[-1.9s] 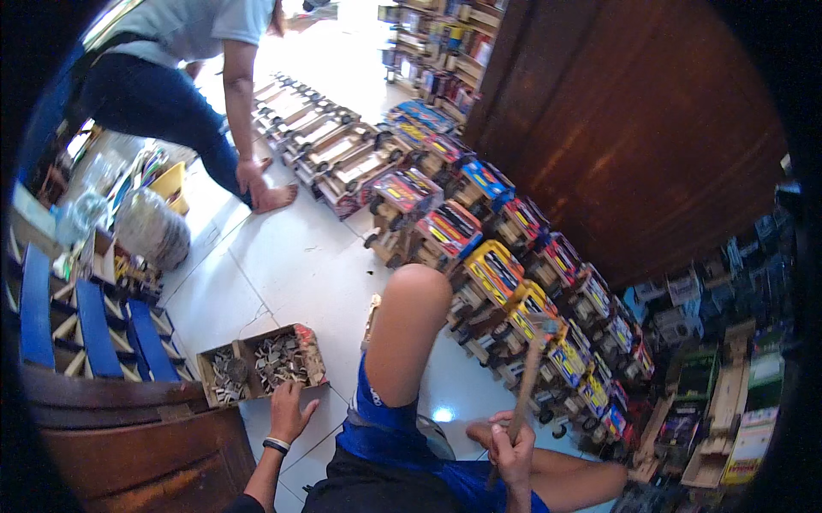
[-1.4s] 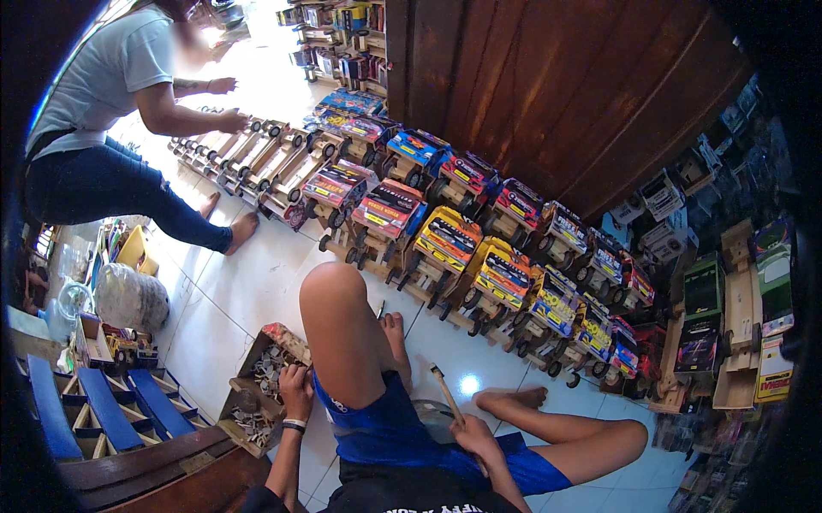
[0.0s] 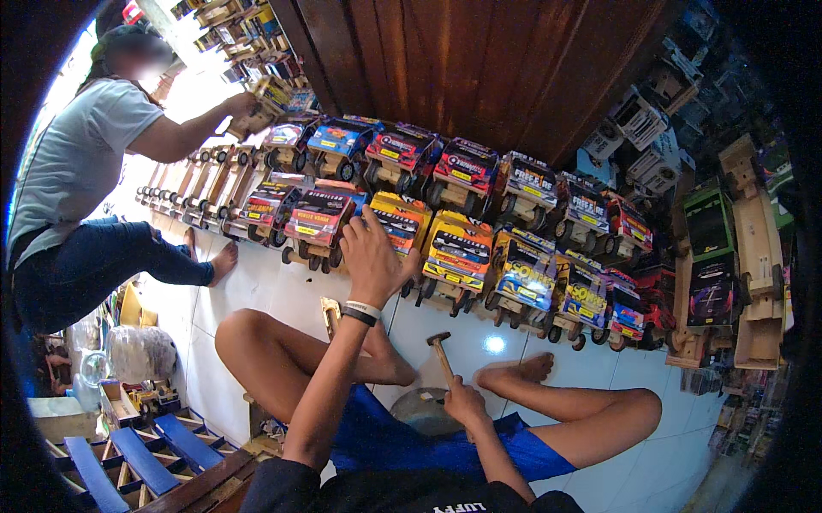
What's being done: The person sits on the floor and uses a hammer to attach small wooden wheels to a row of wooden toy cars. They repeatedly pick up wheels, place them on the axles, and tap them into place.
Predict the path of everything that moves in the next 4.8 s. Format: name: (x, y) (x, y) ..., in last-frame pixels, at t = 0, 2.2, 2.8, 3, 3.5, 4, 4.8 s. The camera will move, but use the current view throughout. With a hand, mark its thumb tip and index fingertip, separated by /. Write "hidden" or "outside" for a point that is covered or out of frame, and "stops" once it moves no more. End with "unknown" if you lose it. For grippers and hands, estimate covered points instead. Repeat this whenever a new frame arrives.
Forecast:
wooden-handled hammer: (451, 378) (430, 241) (423, 266) (430, 263) (474, 365) (455, 397) (451, 399)
open box of small parts: (266, 430) (266, 430) (266, 430) (266, 430) (267, 404) (275, 405) (275, 405)
left hand: (409, 251)/(362, 208) (356, 270)/(365, 233) (359, 271)/(368, 234) (356, 275)/(362, 237) (250, 422)/(255, 417) (276, 349)/(274, 345) (297, 361)/(289, 344)
right hand: (447, 395)/(457, 385) (458, 317)/(451, 269) (456, 309)/(440, 267) (458, 310)/(449, 264) (477, 402)/(482, 365) (462, 413)/(456, 397) (447, 414)/(452, 394)

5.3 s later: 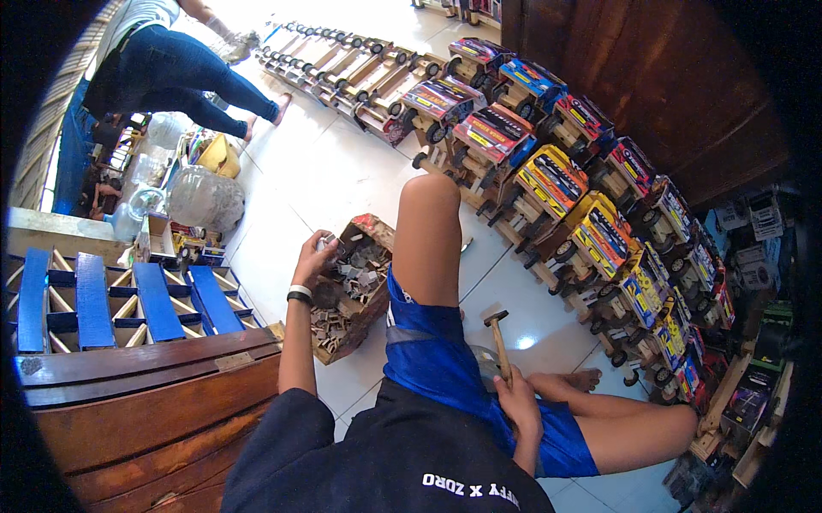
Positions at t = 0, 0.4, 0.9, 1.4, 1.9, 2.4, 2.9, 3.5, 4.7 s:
wooden-handled hammer: (505, 362) (507, 355) (526, 366) (528, 381) (534, 377) (529, 388) (526, 390) (528, 385) (524, 381)
handful of small grey square pieces: (326, 242) (335, 244) (507, 296) stops
left hand: (337, 239)/(334, 239) (320, 239)/(329, 231) (516, 303)/(506, 292) (502, 295)/(506, 279) (509, 303)/(512, 298) (514, 316)/(521, 306) (500, 276)/(494, 261) (402, 287)/(410, 291) (487, 281)/(488, 275)
right hand: (496, 378)/(506, 366) (497, 375)/(509, 361) (515, 371)/(529, 366) (517, 381)/(524, 378) (524, 381)/(528, 377) (518, 391)/(522, 389) (514, 396)/(522, 389) (519, 390)/(520, 393) (514, 377)/(516, 385)

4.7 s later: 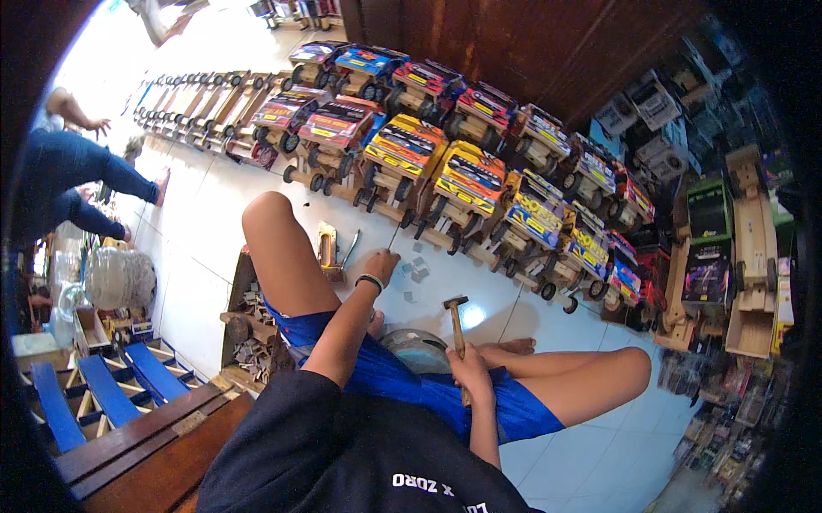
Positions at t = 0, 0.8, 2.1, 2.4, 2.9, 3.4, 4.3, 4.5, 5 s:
handful of small flat wooden pieces: hidden hidden hidden hidden hidden (250, 290) (328, 270) (415, 278) (409, 261)
left hand: (393, 267)/(392, 261) (404, 243)/(396, 228) (265, 306)/(268, 283) (268, 307)/(273, 277) (274, 305)/(270, 275) (257, 299)/(257, 286) (323, 273)/(326, 247) (420, 290)/(421, 281) (414, 269)/(411, 258)

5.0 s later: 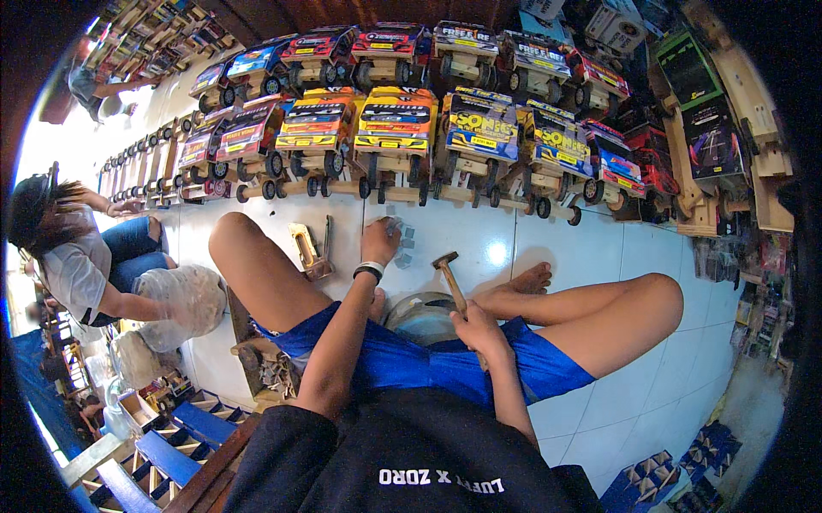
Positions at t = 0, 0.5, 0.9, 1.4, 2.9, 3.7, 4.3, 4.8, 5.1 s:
wooden-handled hammer: (461, 305) (459, 306) (458, 305) (456, 305) (486, 298) (485, 302) stops
handful of small flat grey pieces: hidden hidden hidden hidden hidden (252, 300) (263, 300) (271, 300) (275, 300)
left hand: (398, 233)/(392, 222) (418, 215)/(406, 193) (419, 221)/(413, 206) (415, 225)/(419, 214) (291, 311)/(271, 280) (253, 307)/(253, 292) (283, 312)/(263, 282) (281, 314)/(272, 284) (281, 313)/(276, 289)
right hand: (452, 312)/(462, 312) (451, 319)/(464, 316) (451, 318)/(466, 307) (448, 315)/(459, 308) (480, 312)/(480, 299) (478, 315)/(478, 304) stops

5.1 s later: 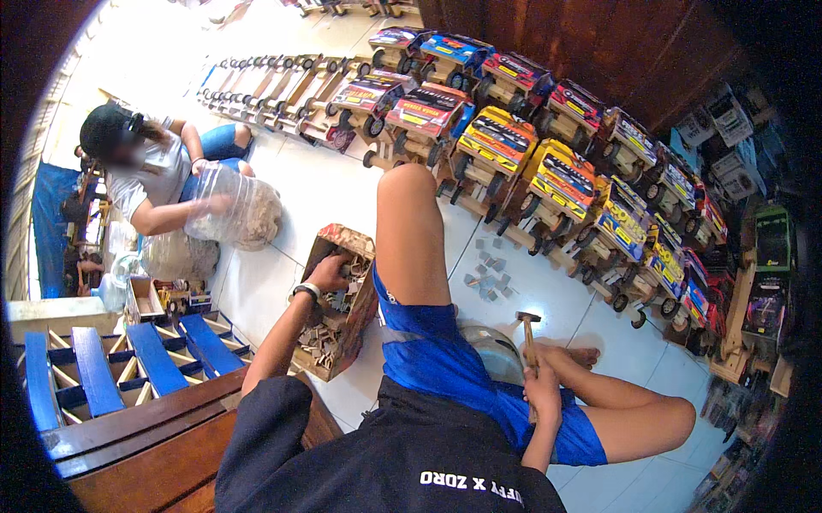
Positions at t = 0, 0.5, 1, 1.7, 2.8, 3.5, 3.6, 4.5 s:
handful of small flat grey pieces: (345, 269) (312, 264) (351, 264) (485, 264) hidden hidden hidden hidden
small stack of square wooden pieces: hidden hidden hidden hidden hidden (495, 279) (495, 278) (524, 263)
left hand: (347, 284)/(352, 259) (318, 272)/(318, 261) (355, 279)/(351, 263) (474, 248)/(479, 238) (429, 251)/(435, 244) (454, 265)/(451, 265) (454, 263)/(451, 266) (477, 287)/(478, 282)
right hand: (525, 369)/(530, 360) (522, 371)/(529, 360) (520, 369)/(527, 361) (518, 369)/(524, 363) (487, 316)/(492, 310) (483, 293)/(491, 286) (482, 293)/(490, 286) (509, 270)/(523, 259)

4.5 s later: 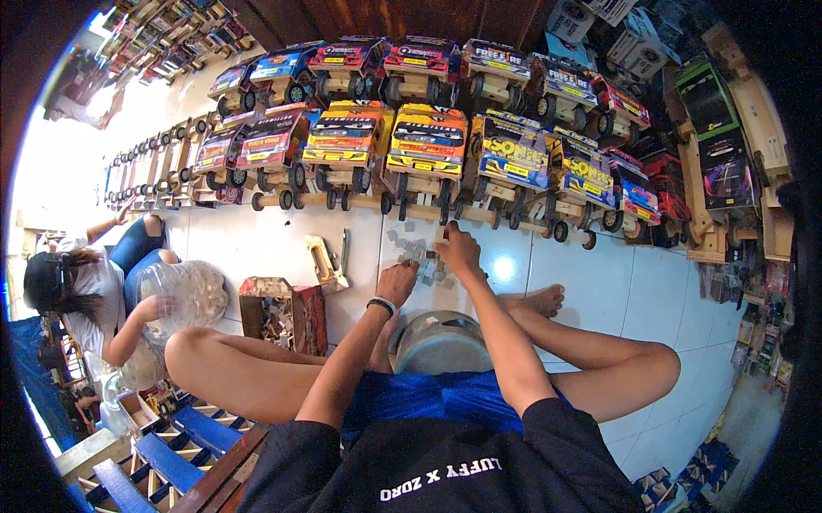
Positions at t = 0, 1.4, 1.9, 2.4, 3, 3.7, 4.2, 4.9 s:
wooden-handled hammer: (495, 320) (495, 320) (495, 320) (499, 323) (518, 330) (510, 293) (366, 180) (266, 160)
small stack of square wooden pieces: (448, 232) (375, 249) (388, 280) hidden hidden hidden hidden hidden
left hand: (412, 275)/(412, 269) (362, 241)/(385, 235) (367, 258)/(389, 262) (248, 305)/(249, 305) (386, 256)/(383, 252) (308, 187)/(320, 182) (246, 117)/(249, 111) (248, 124)/(253, 116)
right hand: (436, 245)/(446, 229) (367, 276)/(361, 267) (456, 260)/(438, 250) (506, 330)/(511, 316) (527, 367)/(531, 337) (543, 372)/(536, 318) (410, 241)/(411, 194) (332, 205)/(309, 157)

